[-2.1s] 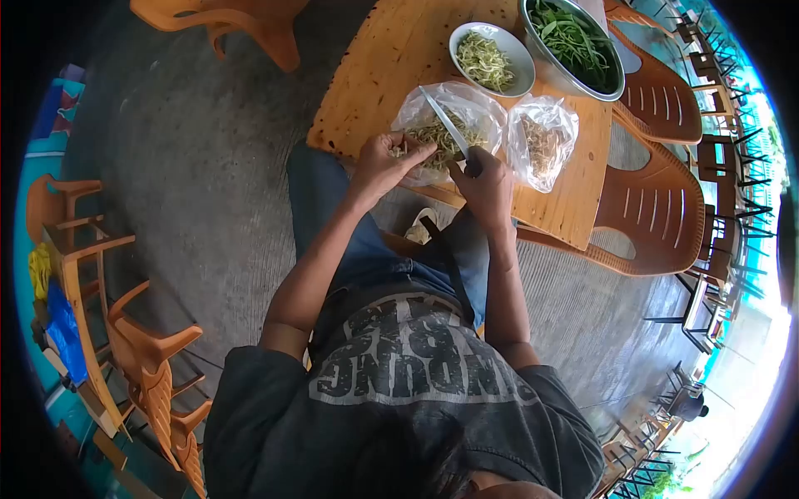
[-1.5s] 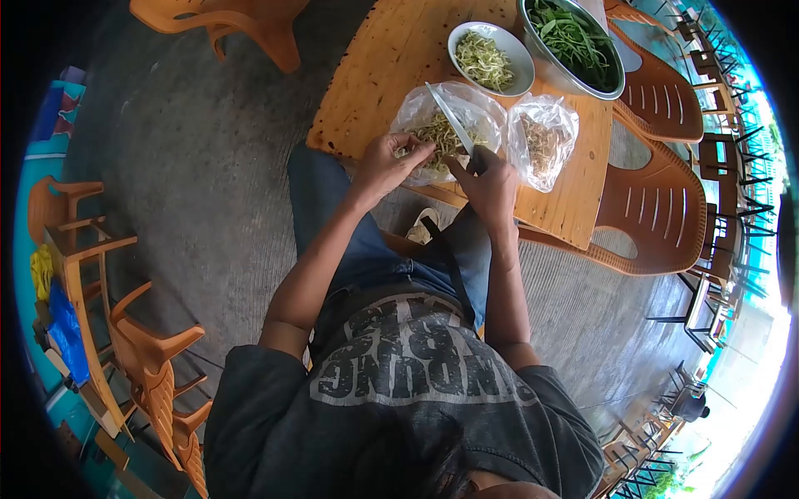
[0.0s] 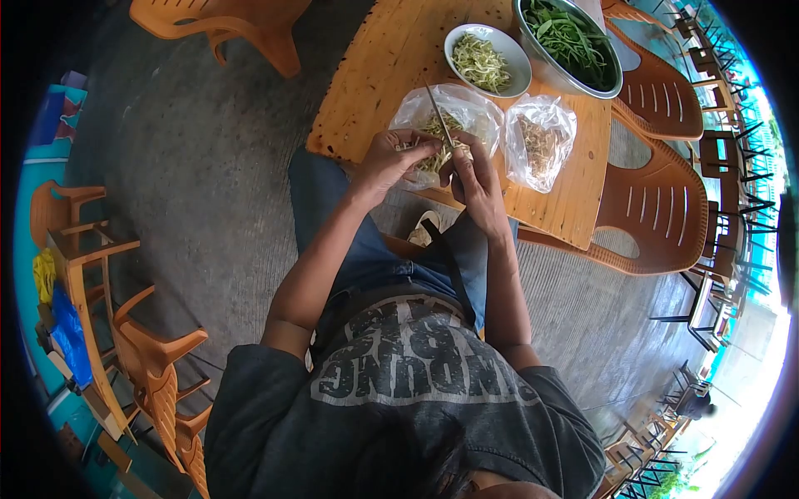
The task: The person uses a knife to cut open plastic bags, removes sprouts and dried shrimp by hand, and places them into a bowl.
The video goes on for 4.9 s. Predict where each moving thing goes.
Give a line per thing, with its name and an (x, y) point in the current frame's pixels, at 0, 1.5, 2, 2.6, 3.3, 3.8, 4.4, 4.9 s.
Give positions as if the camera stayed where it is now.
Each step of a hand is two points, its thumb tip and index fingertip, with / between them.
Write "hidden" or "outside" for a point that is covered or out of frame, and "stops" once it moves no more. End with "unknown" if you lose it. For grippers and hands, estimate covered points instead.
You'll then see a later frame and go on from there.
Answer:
black-handled kitchen knife: (446, 133) (461, 146) (449, 144) (452, 135) (557, 142) (558, 129) (440, 123) (494, 123)
handful of bean sprouts: (403, 146) (406, 138) (405, 137) (415, 151) (391, 160) (394, 158) (392, 161) (410, 166)
left hand: (437, 141)/(439, 144) (438, 141)/(429, 136) (436, 138)/(428, 136) (445, 150)/(442, 147) (394, 119)/(386, 144) (404, 132)/(421, 133) (408, 134)/(406, 147) (430, 141)/(441, 151)
right hand: (460, 150)/(451, 135) (475, 155)/(457, 144) (459, 159)/(448, 136) (460, 151)/(453, 137) (552, 151)/(555, 154) (546, 139)/(553, 142) (443, 149)/(459, 150) (468, 135)/(462, 131)

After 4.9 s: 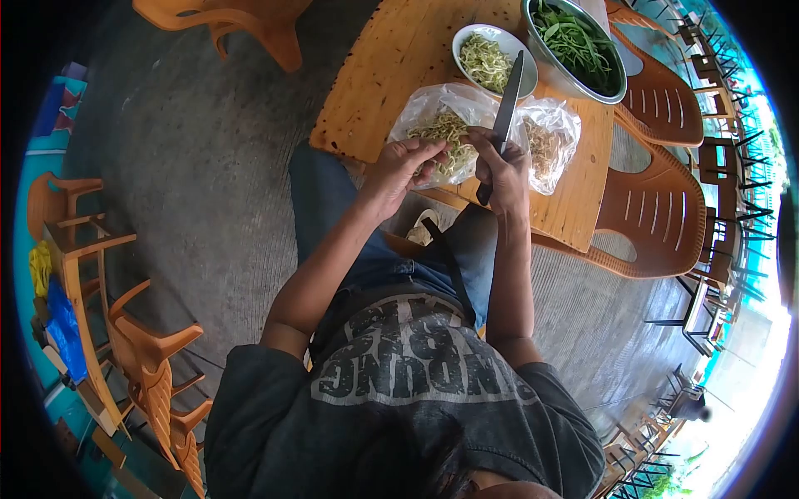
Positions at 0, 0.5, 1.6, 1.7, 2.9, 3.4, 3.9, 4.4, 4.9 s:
black-handled kitchen knife: (502, 125) (500, 131) (443, 142) (449, 142) (486, 134) (444, 141) (436, 146) (447, 120) (455, 123)
handful of bean sprouts: (417, 165) (422, 162) (411, 148) (416, 153) (419, 158) (406, 142) (404, 147) (375, 152) (391, 154)
left hand: (438, 141)/(448, 151) (435, 134)/(444, 150) (442, 151)/(443, 152) (443, 153)/(443, 154) (438, 136)/(446, 141) (438, 142)/(437, 147) (430, 153)/(429, 153) (388, 126)/(392, 136) (404, 129)/(415, 136)
right hand: (476, 135)/(469, 131) (472, 148)/(466, 143) (458, 158)/(452, 147) (459, 146)/(456, 142) (457, 146)/(453, 153) (460, 155)/(446, 140) (446, 151)/(440, 147) (451, 149)/(464, 150) (448, 150)/(456, 151)

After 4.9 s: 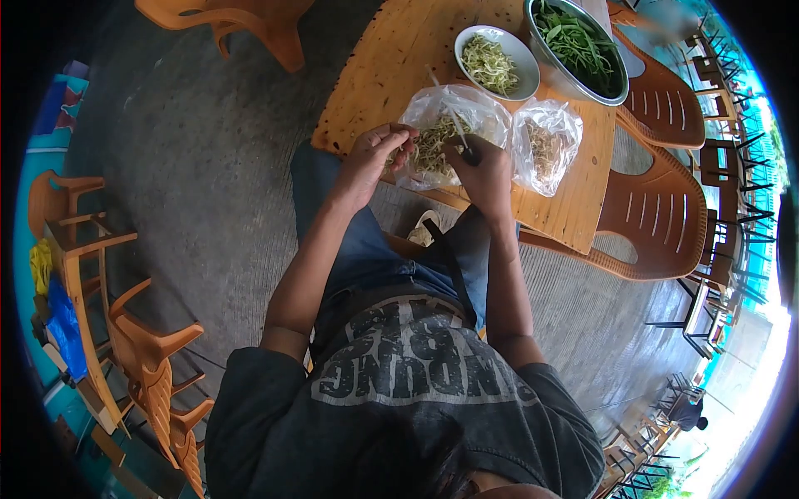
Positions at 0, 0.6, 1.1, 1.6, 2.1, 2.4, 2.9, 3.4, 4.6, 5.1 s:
black-handled kitchen knife: (457, 125) (478, 133) (455, 132) (449, 137) (461, 133) (440, 125) (425, 127) (486, 130) (441, 134) (440, 131)
handful of bean sprouts: (393, 155) (414, 144) (408, 137) (410, 140) (395, 146) (384, 145) (375, 147) (411, 141) (400, 139) (404, 139)
left hand: (407, 130)/(417, 137) (448, 141)/(452, 141) (437, 136)/(441, 132) (435, 140)/(442, 137) (406, 123)/(411, 122) (393, 124)/(396, 123) (381, 116)/(390, 129) (441, 135)/(447, 138) (429, 134)/(437, 131) (431, 137)/(438, 134)
right hand: (450, 151)/(458, 152) (459, 141)/(460, 161) (468, 144)/(456, 126) (457, 152)/(450, 138) (457, 136)/(459, 134) (445, 155)/(453, 148) (426, 155)/(436, 152) (461, 139)/(456, 143) (451, 153)/(451, 130) (452, 152)/(450, 133)

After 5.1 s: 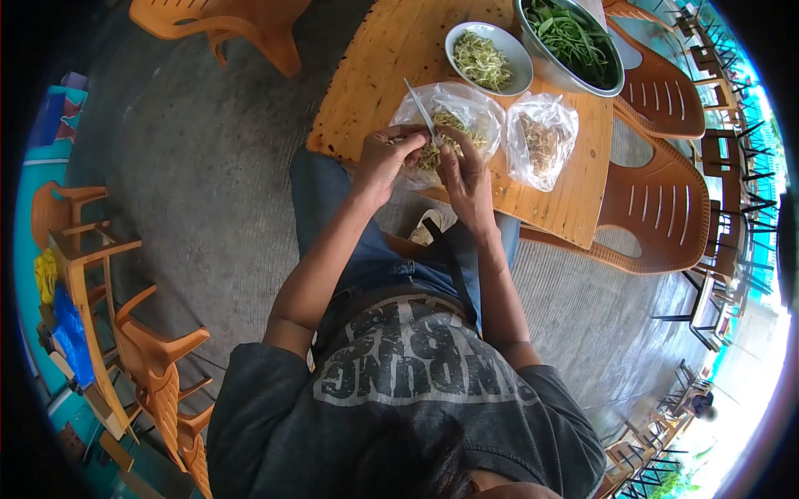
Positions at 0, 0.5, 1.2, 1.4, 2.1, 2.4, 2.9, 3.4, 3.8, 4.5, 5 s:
black-handled kitchen knife: (432, 130) (444, 120) (394, 126) (411, 114) (580, 123) (563, 140) (562, 136) (474, 118) (460, 128) (453, 135) (448, 123)
handful of bean sprouts: (396, 140) (361, 141) (367, 171) (369, 168) (392, 154) (402, 149) (410, 130) (416, 142) (420, 144) (414, 134) (395, 146)
left hand: (423, 136)/(430, 133) (363, 115)/(378, 115) (375, 150)/(391, 155) (383, 147)/(395, 152) (393, 139)/(394, 151) (433, 155)/(428, 150) (439, 136)/(438, 136) (438, 119)/(445, 121) (440, 124)/(437, 132) (442, 132)/(445, 139) (400, 117)/(408, 130)
right hand: (444, 150)/(442, 132) (443, 147)/(454, 149) (407, 150)/(418, 147) (413, 144)/(421, 142) (552, 136)/(553, 137) (555, 150)/(559, 149) (541, 151)/(540, 144) (447, 142)/(451, 133) (478, 135)/(458, 118) (460, 140)/(454, 131) (452, 152)/(462, 154)

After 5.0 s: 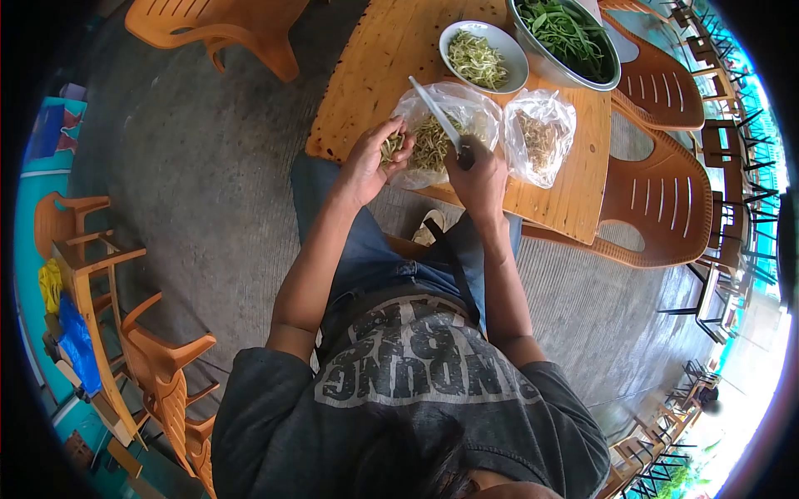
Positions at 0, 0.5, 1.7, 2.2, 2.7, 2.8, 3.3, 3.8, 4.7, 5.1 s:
black-handled kitchen knife: (444, 122) (457, 129) (443, 137) (463, 125) (434, 133) (435, 129) (441, 126) (458, 131) (480, 127) (494, 126)
handful of bean sprouts: (392, 147) (399, 155) (400, 136) (401, 146) (399, 146) (399, 147) (405, 148) (392, 141) (403, 135) (398, 138)
left hand: (395, 118)/(404, 131) (412, 129)/(416, 144) (433, 137)/(436, 138) (412, 128)/(423, 127) (408, 123)/(415, 133) (409, 125)/(416, 135) (415, 122)/(430, 135) (421, 140)/(428, 135) (433, 137)/(439, 132) (428, 135)/(436, 130)
right hand: (449, 151)/(459, 153) (453, 153)/(465, 158) (456, 142)/(442, 134) (456, 147)/(470, 152) (440, 159)/(455, 153) (441, 157)/(454, 152) (443, 151)/(454, 151) (440, 146)/(446, 143) (460, 138)/(458, 146) (465, 134)/(462, 139)

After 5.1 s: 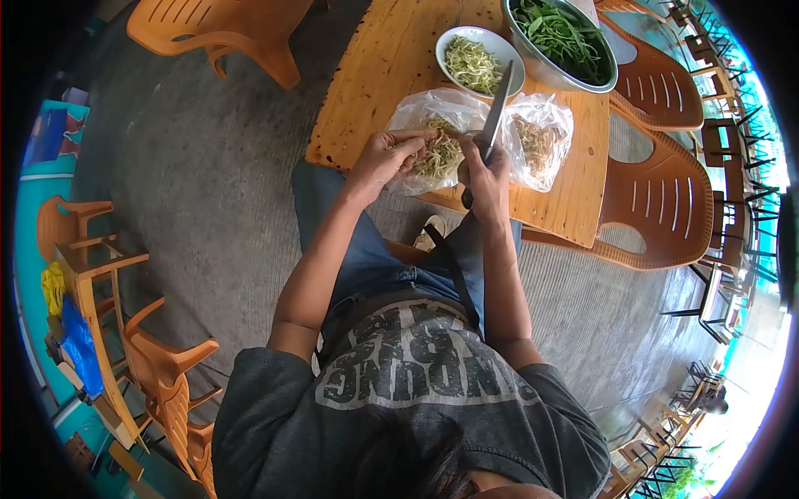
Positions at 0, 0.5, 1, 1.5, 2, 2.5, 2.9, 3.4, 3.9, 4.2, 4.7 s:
black-handled kitchen knife: (489, 131) (483, 135) (456, 128) (477, 129) (491, 132) (437, 146) (428, 148) (426, 149) (467, 120) (438, 133) (435, 134)
handful of bean sprouts: (396, 145) (394, 141) (397, 148) (398, 143) (398, 149) (396, 150) (396, 148) (396, 149) (383, 158) (387, 154) (389, 155)
left hand: (425, 141)/(433, 136) (429, 139)/(425, 140) (432, 146)/(429, 151) (431, 144)/(430, 143) (428, 140)/(432, 144) (426, 149)/(428, 152) (422, 152)/(426, 157) (422, 155)/(423, 156) (383, 125)/(388, 146) (395, 121)/(397, 141) (401, 126)/(402, 146)
right hand: (461, 139)/(458, 144) (455, 145)/(452, 142) (439, 156)/(453, 123) (450, 148)/(448, 137) (450, 147)/(465, 125) (460, 149)/(438, 138) (447, 158)/(429, 148) (440, 159)/(430, 153) (468, 145)/(479, 152) (445, 159)/(458, 158) (441, 162)/(451, 155)

